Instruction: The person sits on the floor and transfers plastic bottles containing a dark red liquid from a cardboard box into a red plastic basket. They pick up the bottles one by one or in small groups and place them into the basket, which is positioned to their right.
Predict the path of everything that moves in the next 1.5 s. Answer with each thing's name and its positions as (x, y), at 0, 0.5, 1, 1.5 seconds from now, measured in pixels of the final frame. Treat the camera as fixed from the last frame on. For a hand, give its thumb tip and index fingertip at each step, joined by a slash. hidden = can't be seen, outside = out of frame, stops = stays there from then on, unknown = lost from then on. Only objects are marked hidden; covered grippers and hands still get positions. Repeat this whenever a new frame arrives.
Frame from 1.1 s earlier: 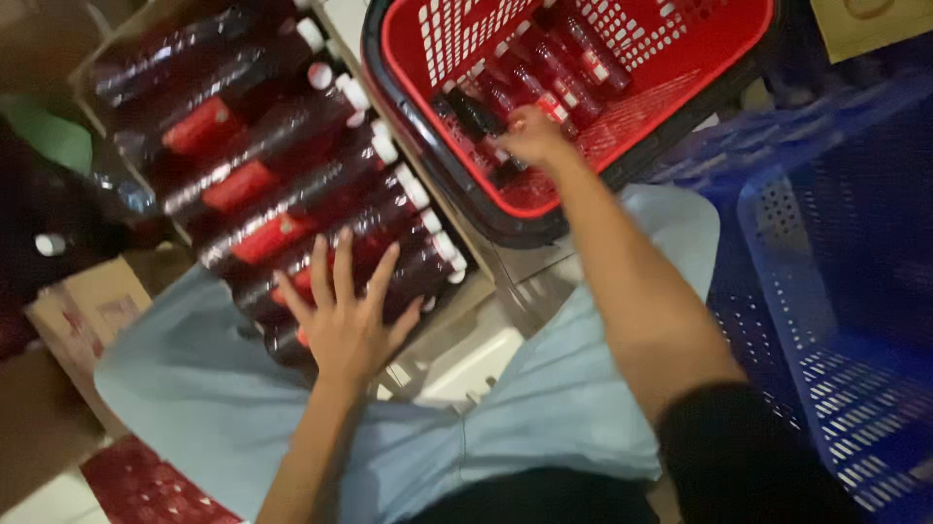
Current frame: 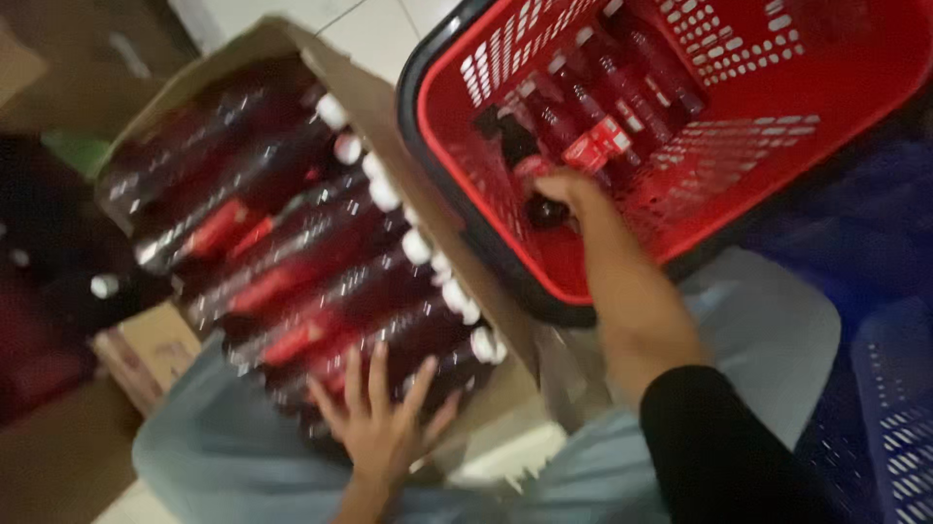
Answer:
green bottle with red label and white cap: (529, 167) (563, 276) (458, 476) outside
left hand: (459, 399)/(435, 365) (422, 442)/(392, 402) outside/(417, 490) outside/(406, 506)
right hand: (527, 196)/(532, 201) (556, 338)/(569, 294) (471, 523)/(481, 479) outside

